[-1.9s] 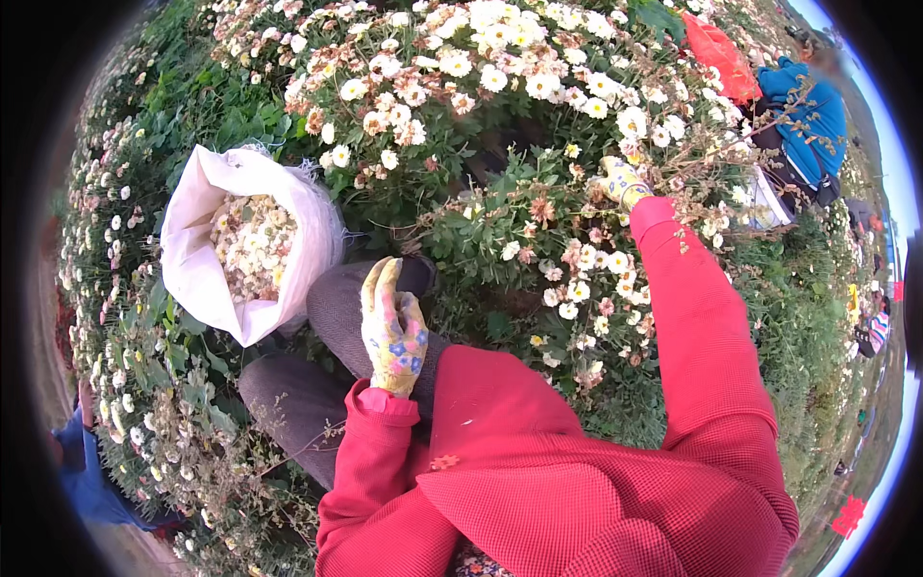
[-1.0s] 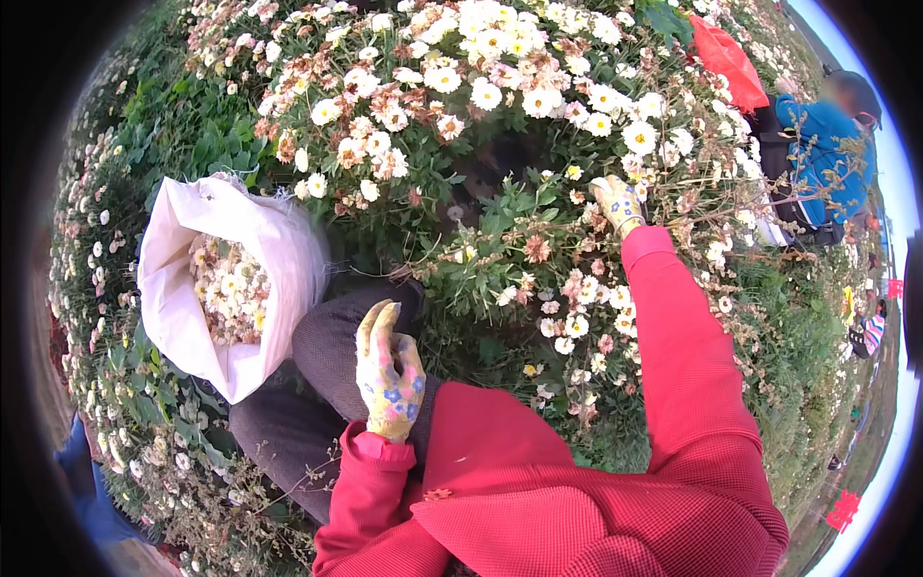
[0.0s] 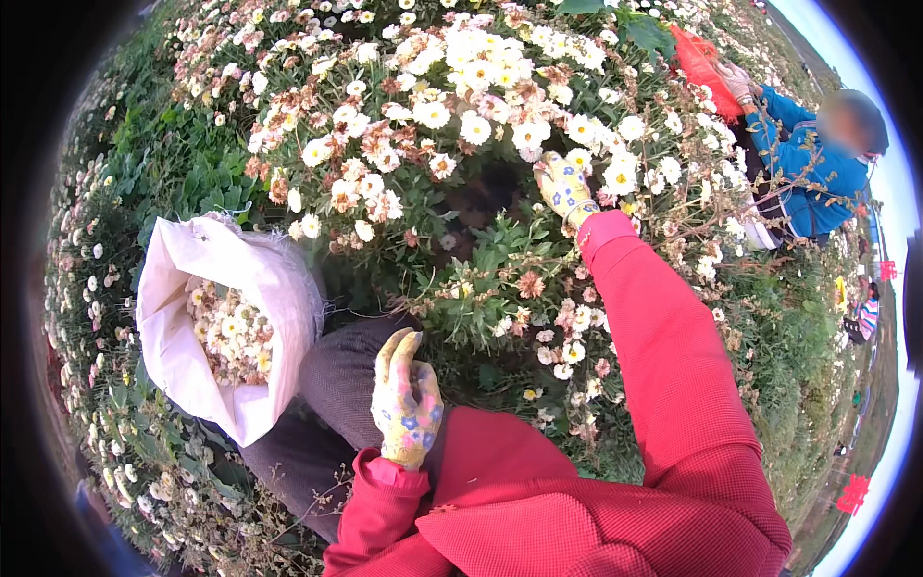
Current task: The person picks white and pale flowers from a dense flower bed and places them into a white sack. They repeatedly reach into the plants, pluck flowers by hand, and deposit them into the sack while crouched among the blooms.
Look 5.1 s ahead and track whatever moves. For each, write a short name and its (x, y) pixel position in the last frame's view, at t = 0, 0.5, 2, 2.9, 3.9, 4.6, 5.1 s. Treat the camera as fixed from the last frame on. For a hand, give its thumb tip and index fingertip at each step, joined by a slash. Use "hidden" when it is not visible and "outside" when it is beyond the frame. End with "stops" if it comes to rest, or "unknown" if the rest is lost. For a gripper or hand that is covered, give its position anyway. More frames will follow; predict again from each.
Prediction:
small handful of pale flower heads: hidden hidden hidden hidden (581, 386) (277, 394) hidden
left hand: (419, 370)/(415, 336) (441, 377)/(441, 351) (542, 345)/(544, 345) (372, 351)/(365, 327) (595, 397)/(587, 381) (262, 323)/(267, 309) (382, 417)/(385, 392)
right hand: (539, 173)/(543, 167) (637, 319)/(637, 308) (535, 387)/(538, 368) (628, 328)/(629, 317) (574, 398)/(579, 385) (313, 392)/(296, 365) (528, 329)/(552, 310)

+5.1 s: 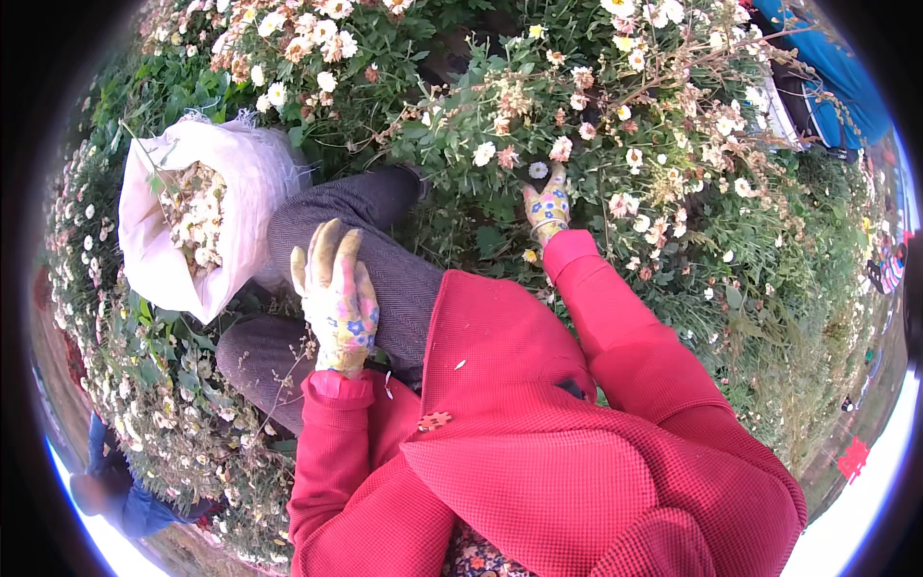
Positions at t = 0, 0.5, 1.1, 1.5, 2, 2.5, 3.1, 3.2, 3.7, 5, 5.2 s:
handful of pinkish wilted flowers: hidden (602, 295) (591, 285) (599, 319) (570, 288) (545, 261) (591, 261) (584, 255) (638, 235) (172, 245) hidden
left hand: (347, 266)/(344, 231) (391, 245)/(398, 225) (567, 298)/(547, 250) (558, 218)/(561, 217) (566, 227)/(561, 229) (567, 225)/(560, 230) (549, 223)/(546, 227) (547, 225)/(547, 227) (559, 197)/(566, 187) (286, 263)/(268, 245) (327, 161)/(287, 138)
right hand: (527, 184)/(554, 165) (600, 280)/(598, 271) (573, 289)/(597, 266) (581, 301)/(582, 299) (525, 262)/(527, 256) (552, 244)/(548, 240) (584, 252)/(585, 244) (579, 253)/(581, 246) (637, 230)/(640, 215) (188, 227)/(166, 204) (317, 39)/outside

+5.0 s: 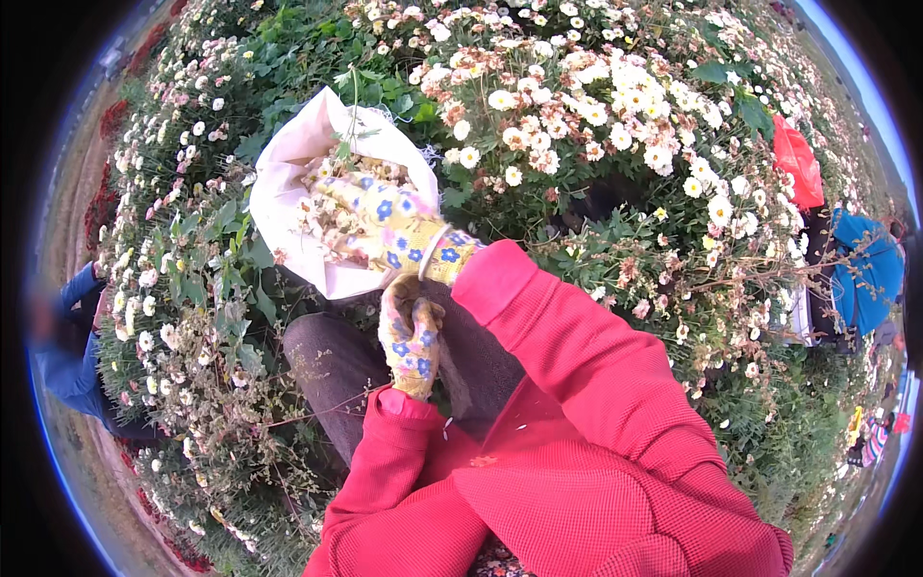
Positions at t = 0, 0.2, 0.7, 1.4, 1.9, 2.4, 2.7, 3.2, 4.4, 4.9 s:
handful of white and brown flowers: (531, 141) (531, 141) (518, 153) (368, 201) hidden hidden hidden hidden hidden hidden
large bunch of white flowers: (637, 98) (637, 98) (637, 98) (637, 98) (637, 98) (634, 89) (623, 96) (600, 173) (354, 231) hidden
left hand: (418, 301)/(407, 278) (498, 246)/(470, 208) (528, 176)/(516, 157) (377, 232)/(364, 199) (457, 156)/(459, 122) (610, 116)/(600, 65) (617, 122)/(602, 85) (601, 177)/(602, 166) (325, 199)/(330, 159) (572, 152)/(591, 137)
right hand: (354, 216)/(347, 182) (529, 149)/(546, 104) (530, 174)/(526, 147) (379, 217)/(375, 195) (629, 166)/(642, 153) (619, 142)/(664, 117) (604, 140)/(635, 113) (602, 192)/(605, 173) (473, 174)/(476, 137) (593, 157)/(592, 148)

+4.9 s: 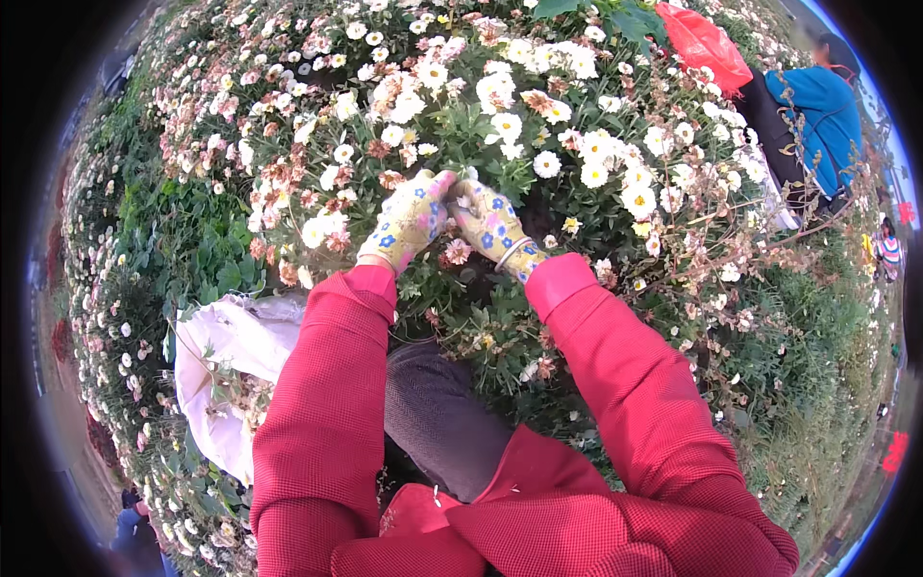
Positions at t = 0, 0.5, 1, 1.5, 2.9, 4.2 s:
bunch of white yellow-centered flowers: (613, 166) (613, 166) (567, 161) (563, 275) hidden hidden
left hand: (436, 213)/(449, 179) (575, 194)/(572, 137) (579, 179)/(540, 124) (559, 282)/(557, 264) (593, 283)/(618, 231) (586, 333)/(589, 316)
right hand: (460, 208)/(454, 197) (636, 196)/(659, 162) (564, 196)/(563, 158) (552, 301)/(561, 282) (625, 239)/(628, 228) (643, 236)/(644, 228)

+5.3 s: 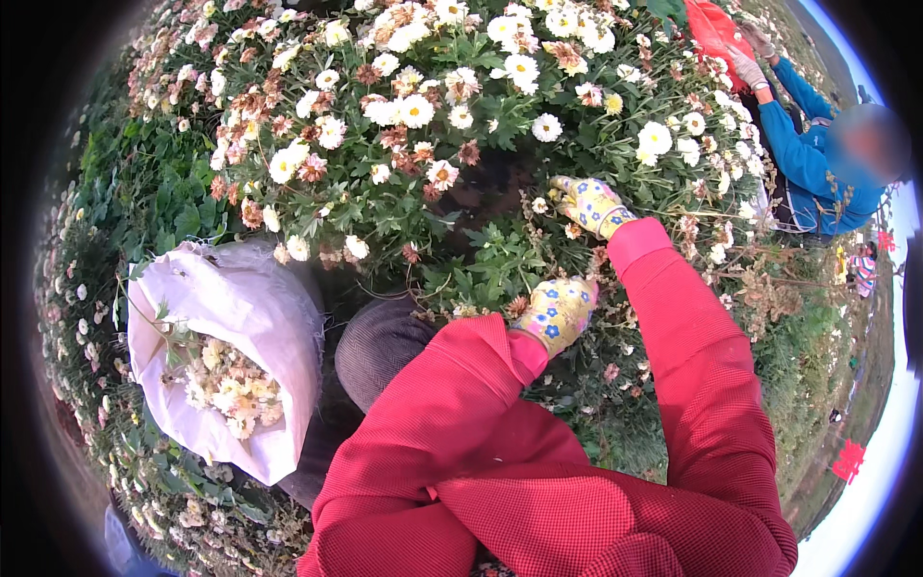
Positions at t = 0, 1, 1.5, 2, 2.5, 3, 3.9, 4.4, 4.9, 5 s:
handful of white blossoms: hidden (541, 179) (582, 175) (600, 119) (703, 168) (659, 155) (686, 153) (663, 160) (536, 143) (383, 195)
left hand: (577, 305)/(580, 299) (586, 301)/(590, 290) (588, 297)/(590, 288) (593, 274)/(598, 253) (599, 223)/(597, 189) (604, 228)/(603, 195) (600, 248)/(606, 241) (607, 228)/(608, 237) (597, 241)/(593, 242) (595, 241)/(590, 241)
right hand: (567, 207)/(558, 186) (549, 192)/(541, 180) (582, 156)/(581, 153) (594, 124)/(603, 122) (693, 165)/(698, 146) (655, 172)/(655, 155) (675, 151)/(695, 140) (661, 166)/(667, 158) (525, 165)/(527, 151) (359, 240)/(354, 214)

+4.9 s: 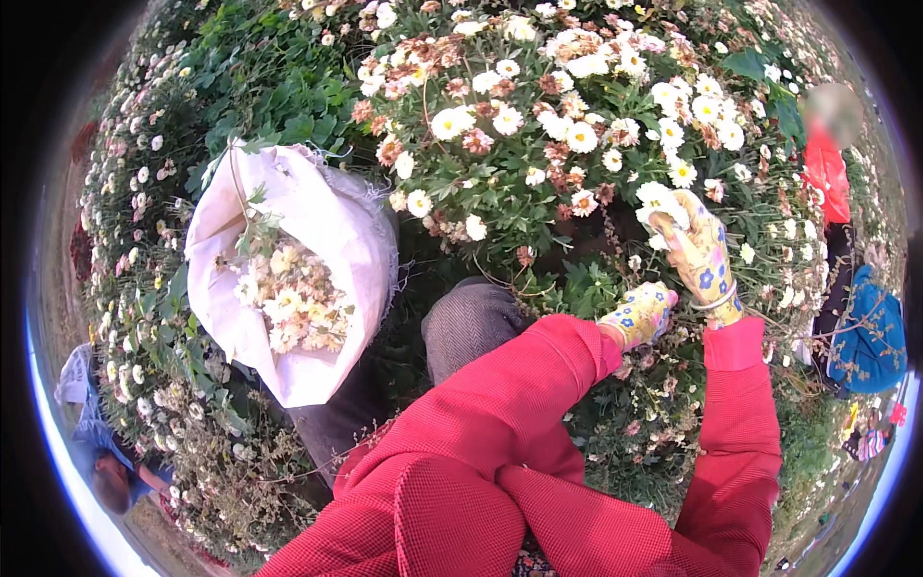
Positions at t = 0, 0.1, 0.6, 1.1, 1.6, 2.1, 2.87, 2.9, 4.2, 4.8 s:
handful of white blossoms: (659, 206) (529, 195) (268, 305) stops
small handful of cream blossoms: hidden hidden hidden hidden hidden (449, 132) (503, 203) (520, 183) (507, 208) (505, 242)
left hand: (669, 310)/(664, 309) (668, 308)/(663, 307) (660, 293)/(658, 277) (643, 328)/(647, 304) (523, 188)/(495, 144) (548, 228)/(541, 193) (557, 242)/(553, 210) (558, 238)/(553, 212) (583, 321)/(574, 293) (537, 238)/(536, 215)
right hand: (652, 223)/(655, 212) (519, 226)/(521, 202) (447, 153)/(456, 104) (530, 147)/(529, 130) (551, 247)/(553, 244) (457, 159)/(454, 119) (505, 220)/(503, 206) (524, 208)/(521, 195) (489, 225)/(489, 201) (503, 249)/(507, 237)

